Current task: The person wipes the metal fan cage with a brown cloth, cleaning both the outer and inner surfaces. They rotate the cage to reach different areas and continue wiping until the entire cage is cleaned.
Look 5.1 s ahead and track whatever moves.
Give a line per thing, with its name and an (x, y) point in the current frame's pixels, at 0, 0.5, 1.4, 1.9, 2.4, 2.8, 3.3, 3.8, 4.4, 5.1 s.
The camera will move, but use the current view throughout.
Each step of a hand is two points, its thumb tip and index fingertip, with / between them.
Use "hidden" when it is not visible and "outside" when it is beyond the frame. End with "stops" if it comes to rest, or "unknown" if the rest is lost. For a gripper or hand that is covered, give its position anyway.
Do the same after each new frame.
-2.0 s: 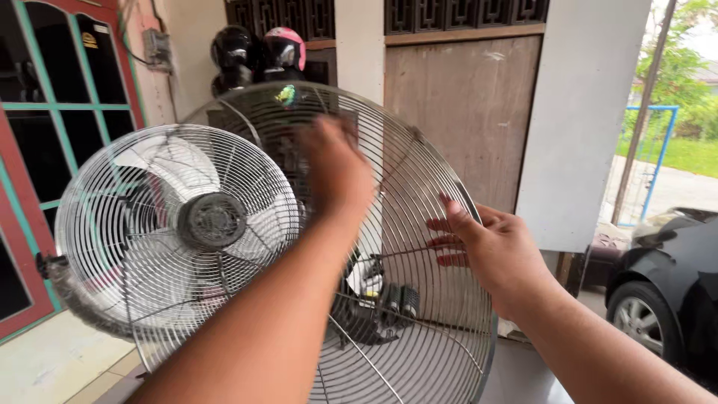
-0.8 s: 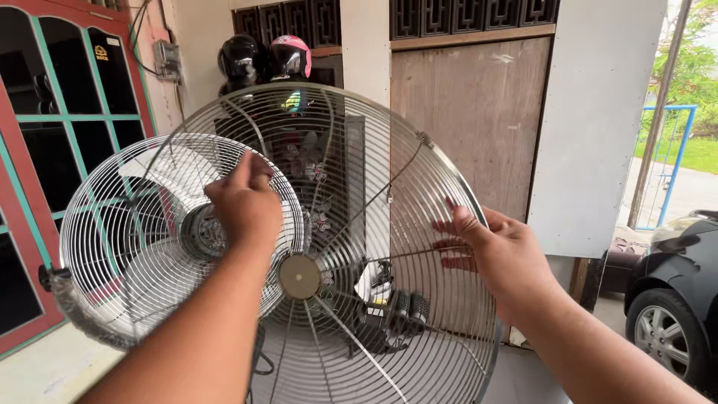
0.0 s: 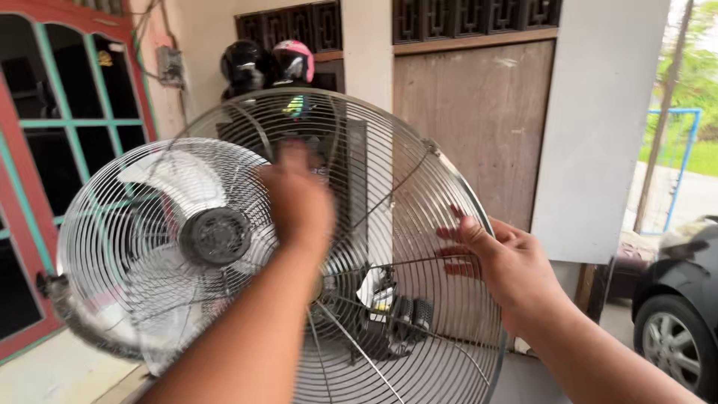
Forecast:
round metal wire fan cage: (309, 281) (318, 292) (305, 275) (328, 282) (326, 302) (315, 307) (290, 293) (293, 283) (307, 308) (302, 269)
brown cloth: (297, 155) (284, 184) (282, 158) (366, 275) (348, 227) (332, 188) (352, 219) (408, 208) (457, 297) (392, 184)
left hand: (301, 146)/(298, 156) (244, 149)/(243, 147) (284, 155)/(275, 134) (343, 235)/(346, 240) (421, 244)/(424, 240) (304, 121)/(328, 153) (319, 157)/(287, 164) (461, 232)/(430, 217) (510, 348)/(462, 306) (394, 191)/(385, 185)
right hand: (466, 219)/(451, 221) (456, 223)/(445, 221) (463, 201)/(447, 212) (469, 226)/(458, 237) (457, 243)/(446, 249) (451, 253)/(442, 253) (427, 263)/(451, 230) (326, 173)/(367, 127) (405, 193)/(404, 218) (463, 199)/(441, 226)

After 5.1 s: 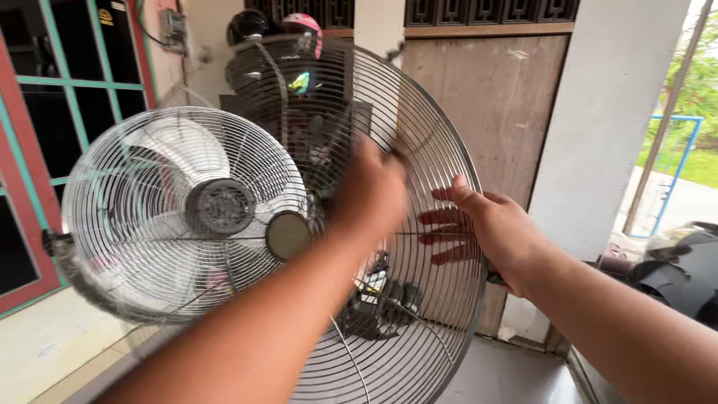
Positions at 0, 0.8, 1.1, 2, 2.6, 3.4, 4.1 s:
round metal wire fan cage: (294, 233) (303, 242) (306, 230) (299, 239) (304, 277) (313, 283) (301, 279)
brown cloth: (387, 157) (398, 288) (285, 136) (295, 117) (328, 165) (382, 185) (346, 183)
left hand: (389, 164)/(380, 158) (431, 237)/(441, 223) (262, 99)/(252, 89) (303, 126)/(297, 144) (318, 159)/(309, 158) (378, 199)/(369, 211) (330, 131)/(322, 142)
right hand: (455, 174)/(431, 200) (454, 194)/(425, 220) (461, 187)/(436, 203) (453, 190)/(429, 204) (436, 191)/(421, 212) (432, 200)/(422, 214) (416, 210)/(406, 209)

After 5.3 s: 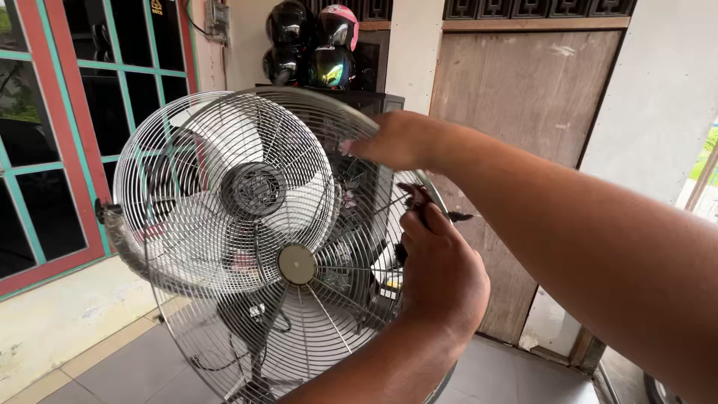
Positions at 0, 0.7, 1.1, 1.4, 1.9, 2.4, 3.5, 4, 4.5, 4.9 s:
round metal wire fan cage: (298, 260) (322, 238) (310, 237) (325, 231) (337, 239) (323, 225) (337, 263) (316, 244) (326, 233) (332, 233)
brown cloth: (415, 202) (298, 157) (288, 128) (320, 229) (293, 224) (354, 212) (280, 286) (348, 141) (403, 244) (326, 241)
left hand: (458, 247)/(426, 213) (306, 140)/(297, 137) (308, 146)/(286, 115) (398, 199)/(399, 195) (239, 110)/(266, 120) (422, 201)/(421, 204) (257, 225)/(254, 234) (363, 128)/(359, 109) (404, 252)/(405, 258) (334, 252)/(333, 250)
right hand: (339, 144)/(367, 135) (426, 139)/(424, 159) (433, 135)/(430, 155) (434, 146)/(429, 164) (449, 148)/(448, 167) (457, 149)/(446, 163) (449, 171)/(442, 182) (444, 148)/(436, 165) (459, 154)/(449, 168) (454, 150)/(450, 164)

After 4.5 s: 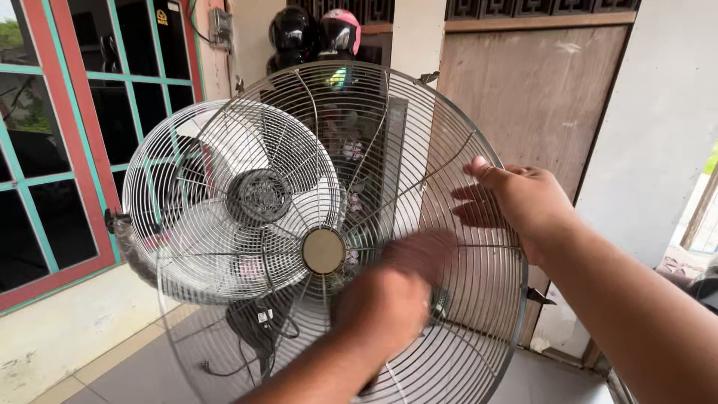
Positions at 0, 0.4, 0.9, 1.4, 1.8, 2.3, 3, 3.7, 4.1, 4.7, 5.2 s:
round metal wire fan cage: (330, 249) (337, 250) (357, 265) (335, 273) (342, 264) (357, 282) (363, 296) (401, 346) outside outside outside
brown cloth: (415, 258) (330, 255) (362, 344) (396, 170) (456, 299) (424, 256) (448, 276) (256, 374) (358, 394) outside outside
left hand: (418, 268)/(418, 274) (339, 267)/(338, 264) (385, 283)/(381, 285) (405, 172)/(420, 161) (461, 313)/(461, 314) (428, 276)/(433, 278) (471, 312)/(495, 294) (251, 313)/(262, 318) (323, 275)/(351, 308) outside outside
right hand: (476, 159)/(464, 173) (472, 154)/(465, 170) (476, 175)/(479, 184) (480, 178)/(472, 196) (493, 181)/(479, 195) (487, 195)/(480, 212) (503, 212)/(491, 221) (498, 271)/(496, 266) (450, 341)/(449, 318) outside outside

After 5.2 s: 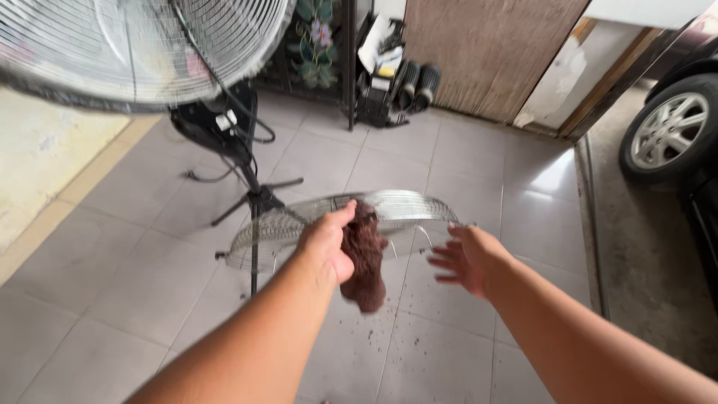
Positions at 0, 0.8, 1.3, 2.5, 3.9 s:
round metal wire fan cage: (353, 230) (358, 264) (430, 291) (495, 172) (438, 242)
brown cloth: (362, 258) (356, 298) (309, 299) (463, 130) (328, 299)
left hand: (354, 200)/(366, 210) (343, 250)/(360, 264) (297, 230)/(313, 229) (390, 69)/(425, 99) (305, 250)/(328, 257)
right hand: (451, 227)/(446, 243) (414, 237)/(403, 236) (456, 231)/(446, 230) (627, 2)/(579, 25) (475, 133)/(460, 152)

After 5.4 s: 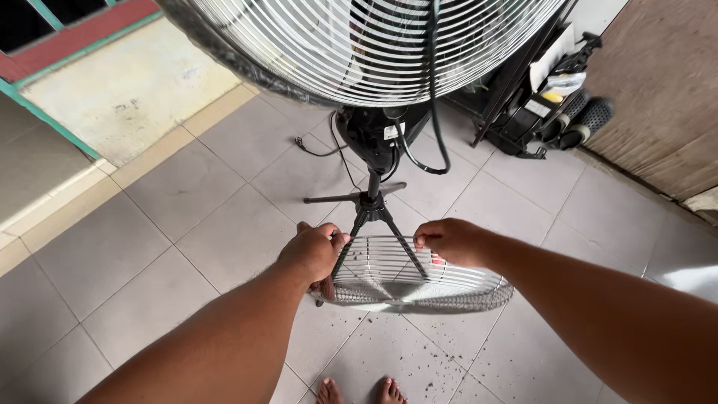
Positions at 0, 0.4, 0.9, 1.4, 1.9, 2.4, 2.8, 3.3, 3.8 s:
round metal wire fan cage: (406, 278) (397, 252) (387, 236) (387, 224) (383, 207) (379, 207) (380, 207) (394, 227) (394, 227)
brown cloth: (323, 290) (331, 270) (331, 251) (335, 238) (316, 198) (311, 203) (315, 237) (322, 289) (303, 289)
left hand: (347, 230)/(337, 237) (352, 222)/(343, 229) (348, 200)/(338, 203) (350, 183)/(337, 188) (362, 220)/(329, 201) (355, 221)/(323, 203) (349, 221)/(318, 205) (310, 246)/(299, 241) (293, 275)/(291, 267)
right hand: (420, 241)/(417, 250) (418, 223)/(414, 228) (413, 196)/(412, 202) (415, 224)/(412, 171) (419, 192)/(412, 147) (418, 189)/(413, 152) (417, 193)/(413, 135) (394, 235)/(409, 197) (320, 285)/(295, 256)

